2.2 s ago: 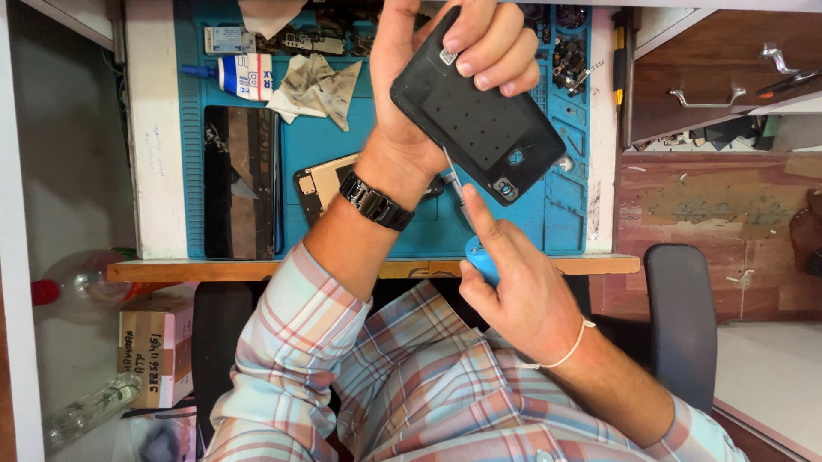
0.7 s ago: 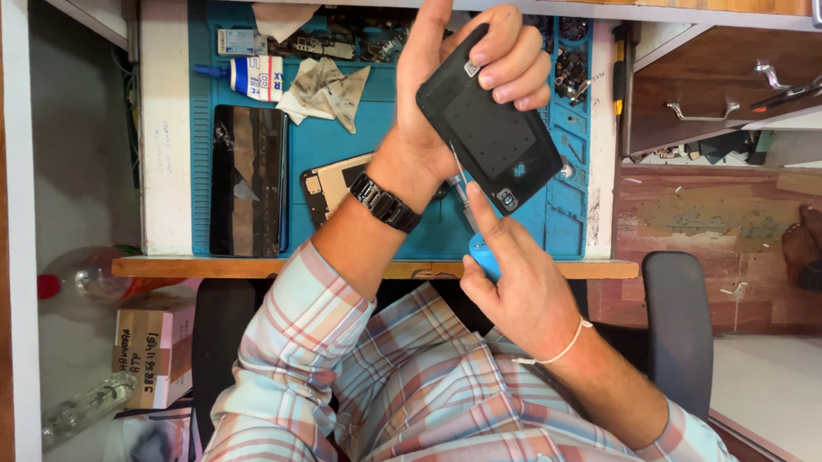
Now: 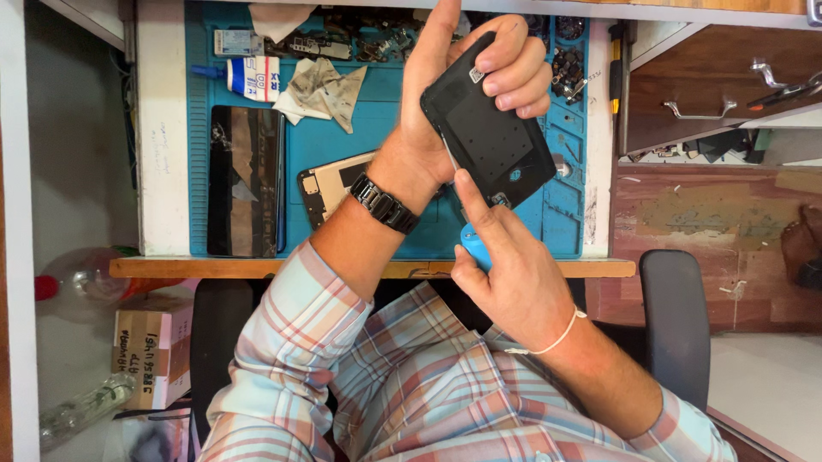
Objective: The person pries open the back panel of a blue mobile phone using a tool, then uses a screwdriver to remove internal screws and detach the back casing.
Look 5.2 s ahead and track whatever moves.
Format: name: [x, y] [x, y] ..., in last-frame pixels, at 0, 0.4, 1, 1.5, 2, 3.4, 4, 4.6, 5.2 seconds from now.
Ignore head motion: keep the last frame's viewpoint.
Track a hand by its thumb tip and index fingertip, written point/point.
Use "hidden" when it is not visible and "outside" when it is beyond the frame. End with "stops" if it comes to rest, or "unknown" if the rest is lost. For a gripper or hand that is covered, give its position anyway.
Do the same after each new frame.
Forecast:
black phone back panel: [488, 123] [490, 126] [492, 129] [506, 135] [500, 133] [496, 130] stops
left hand: outside/[471, 74] outside/[477, 76] outside/[482, 82] outside/[499, 96] outside/[493, 89] outside/[487, 83] outside/[477, 75] stops
right hand: [460, 254]/[465, 169] [457, 251]/[464, 165] [451, 248]/[460, 161] [466, 246]/[486, 160] [465, 249]/[476, 158] [462, 247]/[464, 160] [469, 254]/[472, 170] [461, 255]/[463, 167] [454, 250]/[459, 160]

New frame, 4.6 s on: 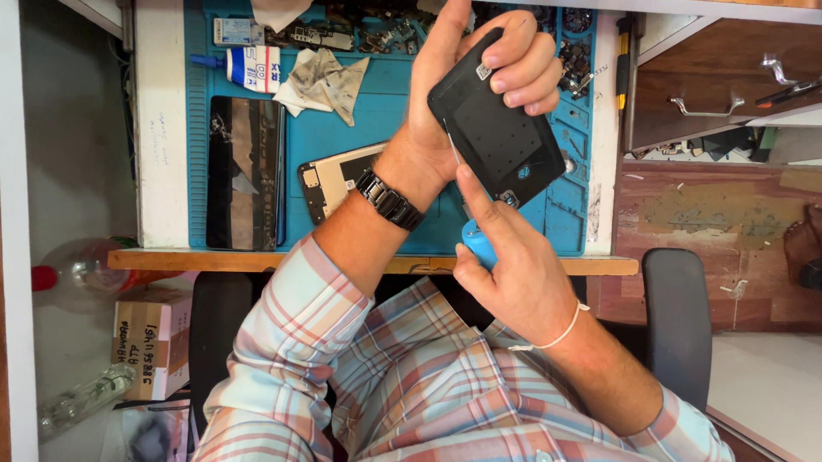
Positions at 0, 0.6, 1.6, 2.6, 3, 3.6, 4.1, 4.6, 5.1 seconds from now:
black phone back panel: [496, 119] [499, 121] [499, 121] [503, 141] [500, 125] [498, 125] [502, 125] [506, 135] [504, 148]
blue electric glue remover tool: [479, 244] [474, 238] [470, 239] [445, 236] [479, 235] [476, 233] [478, 231] [468, 235] [552, 224]
left hand: outside/[480, 70] outside/[482, 71] outside/[477, 71] outside/[495, 84] outside/[490, 76] outside/[486, 77] outside/[489, 78] outside/[504, 88] [573, 66]/[584, 78]
right hand: [462, 252]/[466, 164] [456, 247]/[463, 157] [453, 249]/[460, 157] [430, 249]/[427, 159] [461, 242]/[467, 153] [456, 241]/[458, 150] [459, 241]/[464, 151] [454, 241]/[453, 153] [544, 199]/[588, 97]

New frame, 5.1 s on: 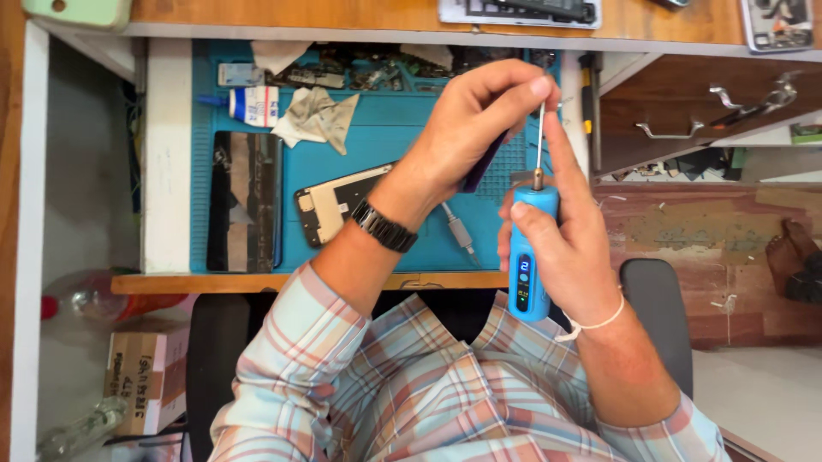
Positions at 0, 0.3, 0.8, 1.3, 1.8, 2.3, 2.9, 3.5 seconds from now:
black phone back panel: [483, 163] [492, 172] [370, 65] [449, 104] [436, 124] [442, 124] [429, 117] [429, 117]
blue electric glue remover tool: [532, 234] [528, 242] [501, 269] [531, 248] [545, 191] [549, 195] [555, 194] [606, 154]
left hand: [540, 86]/[552, 97] [547, 92]/[542, 108] outside outside/[437, 34] [409, 72]/[397, 62] [431, 117]/[426, 110] [439, 147]/[438, 141] [401, 207]/[376, 148]
right hand: [523, 209]/[557, 113] [512, 219]/[550, 131] [481, 261]/[500, 182] [517, 239]/[526, 185] [543, 208]/[534, 154] [547, 214]/[539, 158] [552, 215]/[546, 160] [597, 174]/[605, 119]

